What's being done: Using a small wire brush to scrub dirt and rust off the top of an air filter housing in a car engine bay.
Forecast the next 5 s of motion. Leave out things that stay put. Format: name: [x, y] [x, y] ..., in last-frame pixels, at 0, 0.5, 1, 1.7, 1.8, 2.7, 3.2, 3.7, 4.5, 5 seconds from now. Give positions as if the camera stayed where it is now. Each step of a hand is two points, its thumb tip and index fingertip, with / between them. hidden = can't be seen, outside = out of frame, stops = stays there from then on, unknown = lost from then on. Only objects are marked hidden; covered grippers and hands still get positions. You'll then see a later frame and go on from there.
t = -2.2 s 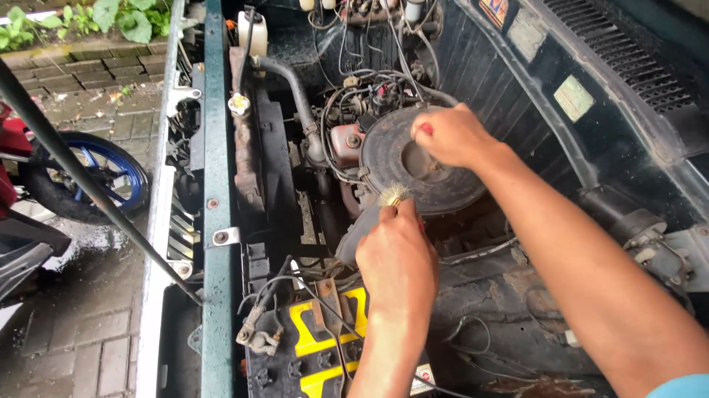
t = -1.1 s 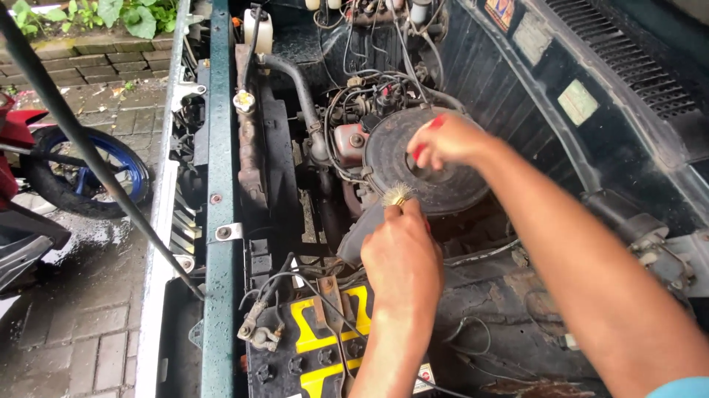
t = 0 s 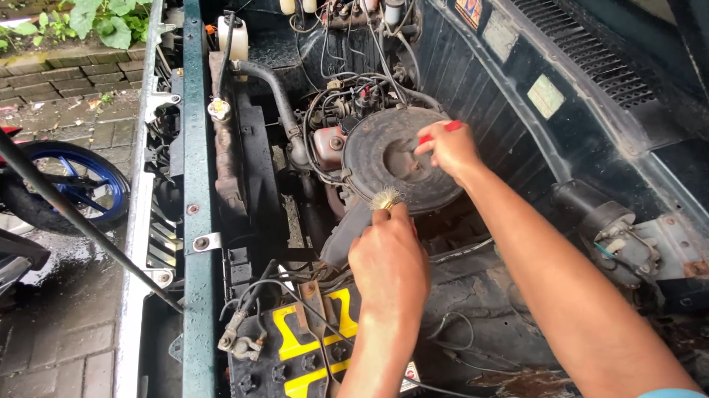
red-handled flat brush: [427, 139] [408, 151] [408, 153] [411, 149] [415, 149] [428, 143] [414, 152] [408, 150] [405, 151] [404, 142]
small brass wire brush: [385, 203] [383, 203] [375, 203] [372, 203] [371, 203] [375, 203] [372, 202] [368, 203] [373, 206] [376, 206]
left hand: [407, 226]/[403, 226] [405, 228]/[401, 228] [398, 227]/[395, 225] [391, 225]/[390, 217] [391, 226]/[390, 217] [395, 227]/[394, 224] [391, 228]/[392, 221] [389, 226]/[388, 224] [391, 226]/[394, 223] [393, 227]/[395, 225]
right hand: [434, 131]/[419, 136] [409, 146]/[395, 151] [403, 147]/[393, 156] [417, 143]/[400, 148] [427, 166]/[401, 147] [430, 141]/[418, 141] [417, 144]/[403, 149] [401, 144]/[393, 158] [398, 148]/[402, 165] [397, 146]/[406, 161]

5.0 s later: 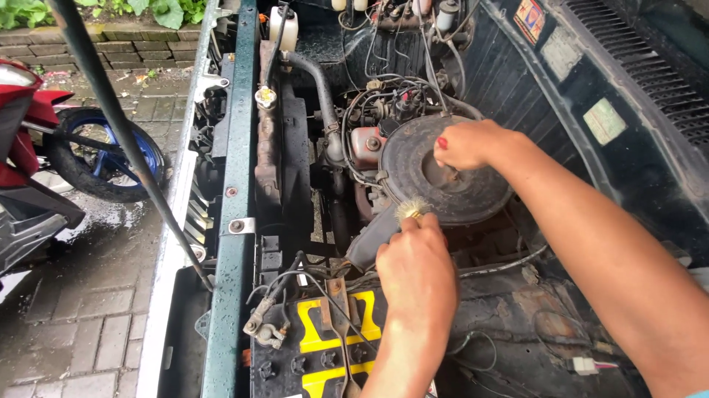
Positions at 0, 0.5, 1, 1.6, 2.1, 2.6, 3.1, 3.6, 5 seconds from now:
red-handled flat brush: [445, 149] [460, 144] [463, 132] [489, 129] [406, 124] [418, 169] [389, 155] [441, 183] [529, 196]
small brass wire brush: [412, 212] [412, 212] [420, 213] [426, 219] [429, 222] [419, 224] [419, 228] [392, 216] [426, 214]
left hand: [428, 236]/[430, 234] [427, 237]/[430, 236] [434, 242]/[436, 235] [442, 247]/[446, 244] [450, 255]/[450, 245] [440, 250]/[439, 244] [438, 250]/[441, 247] [402, 232]/[411, 236] [441, 239]/[438, 242]
right hand: [437, 153]/[444, 170] [447, 139]/[456, 158] [469, 115]/[451, 132] [486, 122]/[470, 124] [409, 116]/[394, 131] [412, 165]/[410, 187] [380, 143]/[387, 175] [436, 185]/[438, 204] [525, 192]/[514, 199]

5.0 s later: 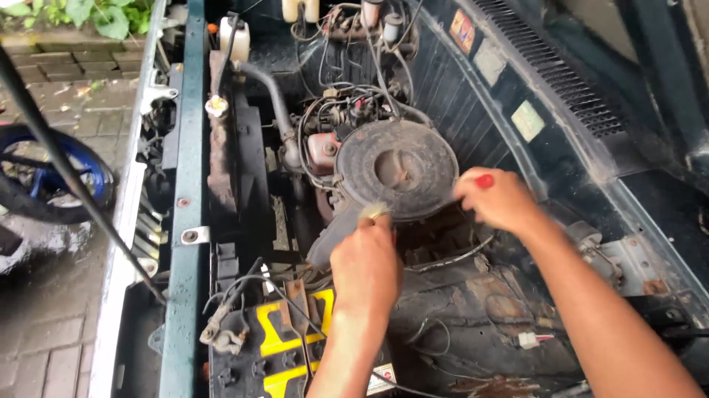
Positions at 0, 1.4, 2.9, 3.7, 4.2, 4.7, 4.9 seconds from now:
red-handled flat brush: [465, 191] [448, 198] [435, 222] [440, 203] [452, 200] [437, 207] [440, 201]
small brass wire brush: [374, 213] [391, 207] [393, 215] [376, 202] [400, 184] [384, 199] [387, 197]
left hand: [390, 236]/[387, 239] [408, 234]/[401, 225] [405, 239]/[408, 236] [380, 227]/[382, 211] [407, 195]/[404, 185] [384, 221]/[388, 210] [388, 215]/[390, 205]
right hand: [461, 188]/[453, 195] [441, 201]/[433, 201] [427, 232]/[426, 215] [441, 209]/[426, 209] [443, 206]/[429, 205] [437, 216]/[425, 214] [440, 206]/[427, 204]

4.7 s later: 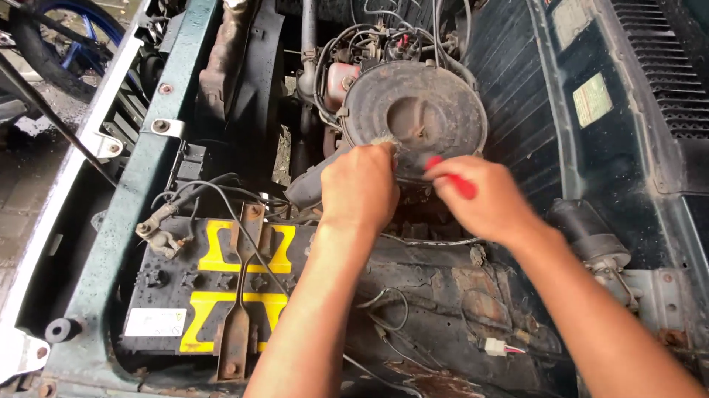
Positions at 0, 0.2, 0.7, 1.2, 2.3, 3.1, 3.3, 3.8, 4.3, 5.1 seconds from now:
red-handled flat brush: [443, 172] [449, 166] [430, 175] [436, 179] [475, 160] [446, 153] [469, 162] [464, 164] [432, 166] [456, 160]
small brass wire brush: [387, 148] [390, 146] [392, 144] [383, 134] [396, 142] [392, 134] [384, 132] [363, 127] [386, 157] [392, 141]
left hand: [379, 172]/[389, 163] [385, 166]/[391, 157] [390, 171]/[398, 165] [389, 166]/[392, 159] [388, 171]/[397, 170] [386, 164]/[396, 159] [383, 161]/[389, 157] [369, 156]/[368, 153] [380, 165]/[377, 165] [391, 148]/[395, 140]
right hand: [440, 183]/[428, 177] [447, 172]/[433, 167] [427, 182]/[414, 176] [416, 191]/[409, 181] [461, 160]/[459, 153] [439, 157]/[429, 153] [461, 159]/[459, 159] [449, 164]/[444, 164] [433, 169]/[418, 168] [445, 161]/[440, 168]

